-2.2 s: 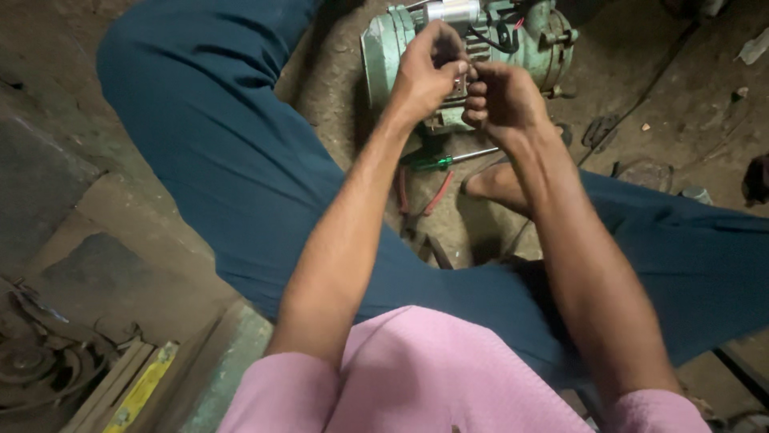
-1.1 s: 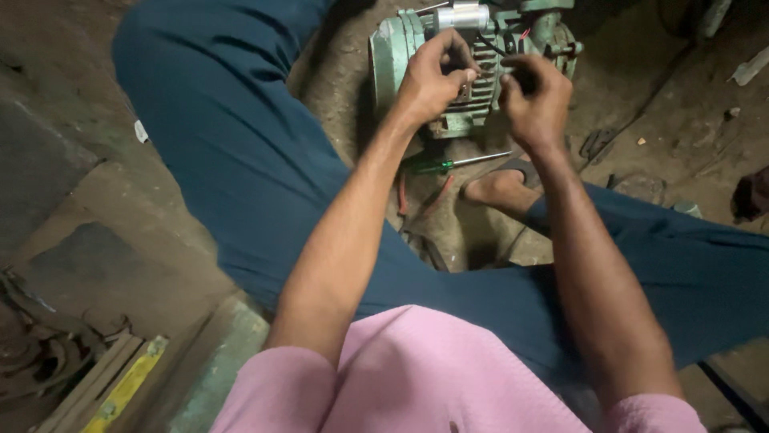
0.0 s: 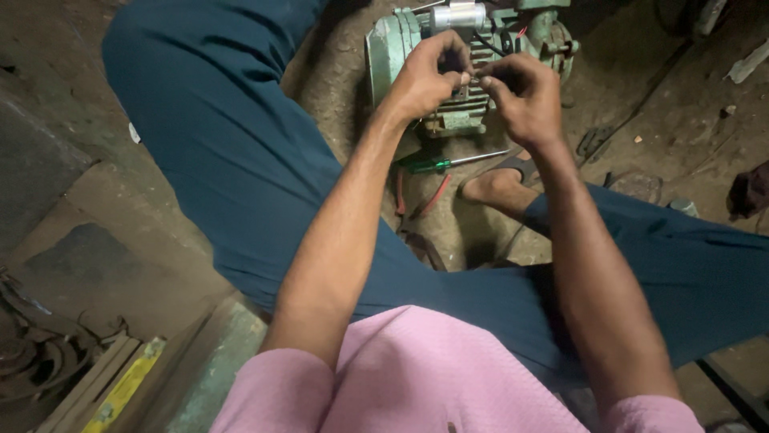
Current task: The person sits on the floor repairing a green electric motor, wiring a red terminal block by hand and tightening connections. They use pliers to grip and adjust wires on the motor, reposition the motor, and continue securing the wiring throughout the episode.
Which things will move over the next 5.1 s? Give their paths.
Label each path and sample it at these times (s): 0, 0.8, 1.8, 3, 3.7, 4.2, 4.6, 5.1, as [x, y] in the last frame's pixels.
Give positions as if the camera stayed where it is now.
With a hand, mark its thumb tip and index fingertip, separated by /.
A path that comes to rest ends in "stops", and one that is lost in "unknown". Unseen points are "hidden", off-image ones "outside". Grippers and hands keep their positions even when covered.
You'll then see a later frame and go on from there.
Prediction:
thin motor lead wire: [473, 78] [480, 81] [477, 70] [470, 65] [465, 61] [463, 55] [457, 49] [453, 50]
left hand: [466, 78]/[467, 65] [472, 79]/[474, 70] [468, 71]/[468, 67] [463, 61]/[461, 61] [460, 60]/[460, 57] [458, 53]/[461, 52] [454, 44]/[456, 45] [450, 50]/[445, 43]
right hand: [485, 82]/[485, 76] [491, 78]/[486, 89] [490, 80]/[495, 70] [478, 69]/[483, 63] [475, 69]/[473, 57] [471, 58]/[471, 52] [465, 51]/[466, 44] [459, 49]/[462, 47]

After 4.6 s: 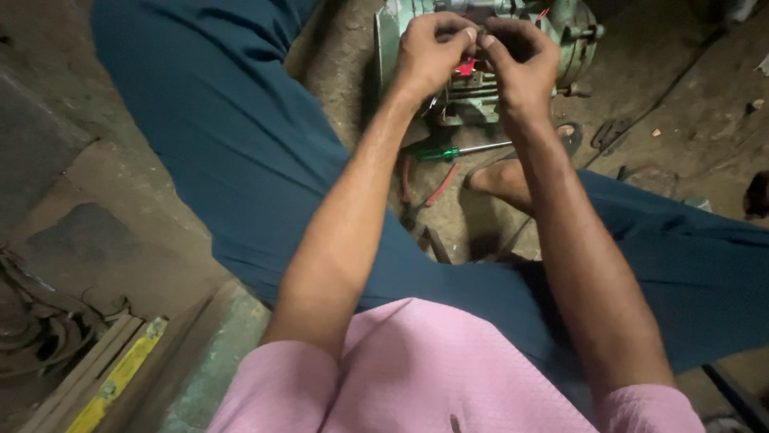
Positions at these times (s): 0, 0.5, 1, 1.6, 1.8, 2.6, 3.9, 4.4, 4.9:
thin motor lead wire: [478, 35] [473, 36] [469, 54] [466, 54] [465, 53] [466, 48] stops
left hand: [475, 29]/[477, 31] [470, 36]/[465, 28] [463, 49]/[459, 42] [460, 48]/[458, 41] [463, 48]/[462, 43] [461, 48]/[461, 22] stops
right hand: [487, 38]/[488, 30] [480, 35]/[483, 33] [478, 53]/[485, 52] [479, 60]/[483, 44] [477, 63]/[478, 43] [477, 57]/[479, 43] [482, 56]/[486, 38] [476, 58]/[478, 44] [483, 64]/[487, 49]

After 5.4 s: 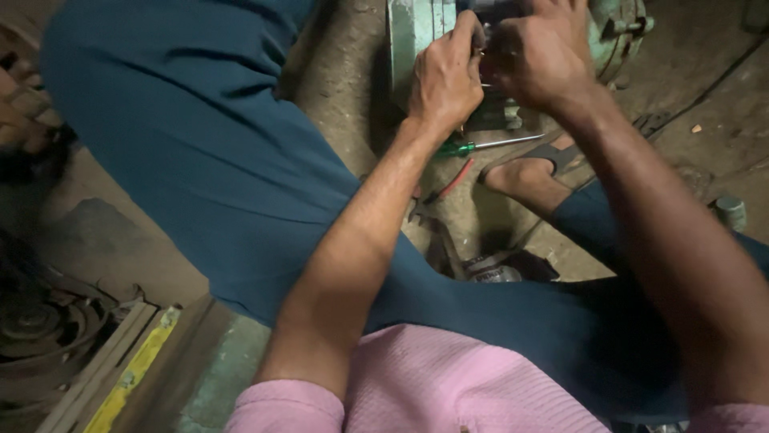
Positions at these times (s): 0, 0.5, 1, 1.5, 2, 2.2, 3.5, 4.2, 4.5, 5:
red-handled pliers: [433, 192] [433, 192] [433, 192] [433, 192] [433, 192] [434, 179] hidden [578, 80] [541, 89] [539, 70]
left hand: [475, 57]/[474, 33] [473, 59]/[470, 23] [469, 64]/[475, 38] [467, 61]/[475, 45] [471, 53]/[478, 38] [473, 53]/[481, 36] outside [457, 48]/[457, 23] [454, 56]/[465, 30] [456, 54]/[468, 29]
right hand: [493, 69]/[503, 45] [501, 85]/[505, 55] [491, 75]/[493, 48] [537, 51]/[537, 35] [460, 189]/[450, 174] [447, 184]/[446, 173] [670, 161]/[643, 120] [567, 119]/[571, 94] [562, 128]/[550, 98] [571, 115]/[562, 89]

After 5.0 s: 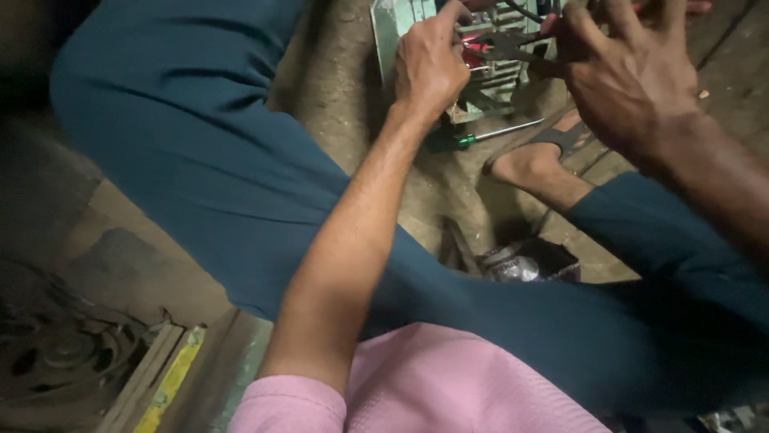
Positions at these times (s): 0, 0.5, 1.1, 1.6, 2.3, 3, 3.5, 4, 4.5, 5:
red-handled pliers: [547, 46] [540, 45] [520, 38] [537, 51] [523, 90] [526, 87] [538, 81] [523, 86] stops
left hand: [456, 45]/[466, 16] [453, 42]/[465, 13] [451, 42]/[462, 14] [457, 44]/[461, 17] [456, 46]/[450, 41] [456, 47]/[453, 30] [454, 51]/[453, 35] [455, 51]/[450, 39] [458, 47]/[452, 40] [453, 47]/[452, 30]
right hand: [588, 91]/[574, 65] [585, 89]/[568, 70] [563, 80]/[563, 60] [585, 88]/[567, 64] [551, 144]/[551, 99] [545, 111]/[552, 104] [561, 122]/[561, 84] [563, 136]/[536, 98] [560, 126]/[525, 96] [544, 123]/[540, 100]

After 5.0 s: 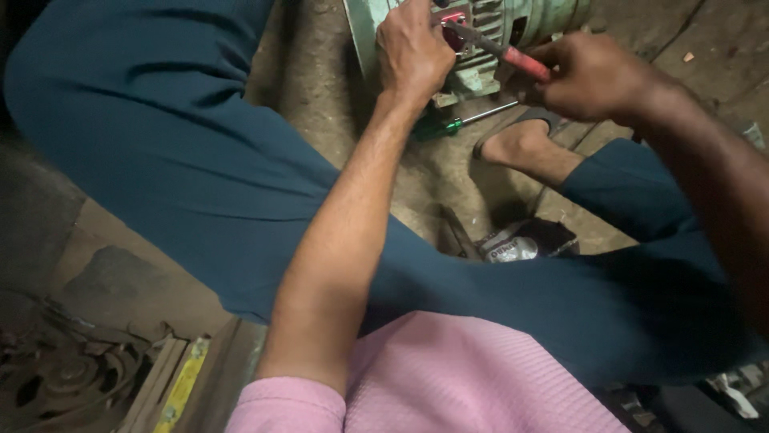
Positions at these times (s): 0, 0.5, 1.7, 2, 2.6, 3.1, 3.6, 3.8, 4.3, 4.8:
red-handled pliers: [511, 57] [516, 41] [515, 50] [528, 54] [511, 55] [513, 55] [519, 47] [521, 51] [515, 157] [445, 158]
left hand: [434, 24]/[432, 7] [436, 23]/[433, 19] [438, 24]/[437, 10] [437, 25]/[439, 16] [438, 24]/[437, 16] [437, 25]/[435, 17] [440, 26]/[439, 7] [439, 27]/[435, 12] [425, 31]/[420, 15] outside
right hand: [533, 93]/[527, 70] [562, 86]/[527, 58] [543, 84]/[551, 73] [559, 93]/[548, 63] [558, 97]/[526, 63] [552, 88]/[538, 59] [557, 76]/[543, 66] [561, 92]/[563, 75] [529, 188]/[536, 177] [448, 179]/[451, 159]

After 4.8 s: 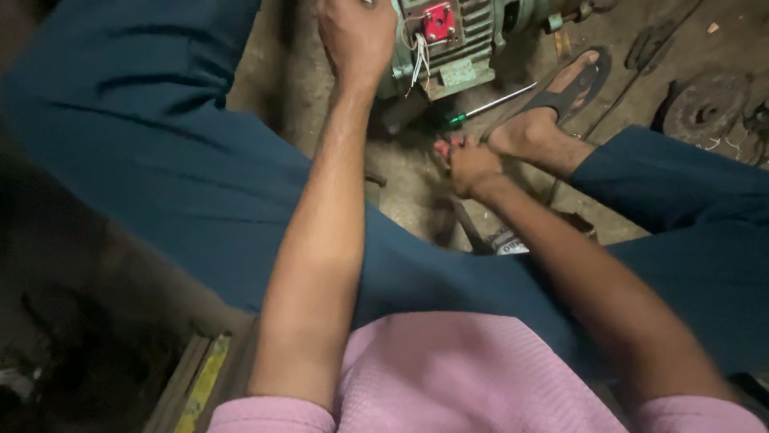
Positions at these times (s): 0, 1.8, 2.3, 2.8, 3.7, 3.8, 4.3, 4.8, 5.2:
green electric motor: [459, 24] [458, 8] stops
red-handled pliers: [447, 150] [448, 174] stops
left hand: outside [419, 25]/[413, 4] [425, 15]/[414, 3] [423, 17]/[417, 1] [420, 15]/[419, 1] [422, 16]/[421, 3] [424, 15]/outside [416, 13]/outside [414, 17]/outside
right hand: [453, 172]/[456, 151] [473, 1]/outside [461, 6]/outside unknown

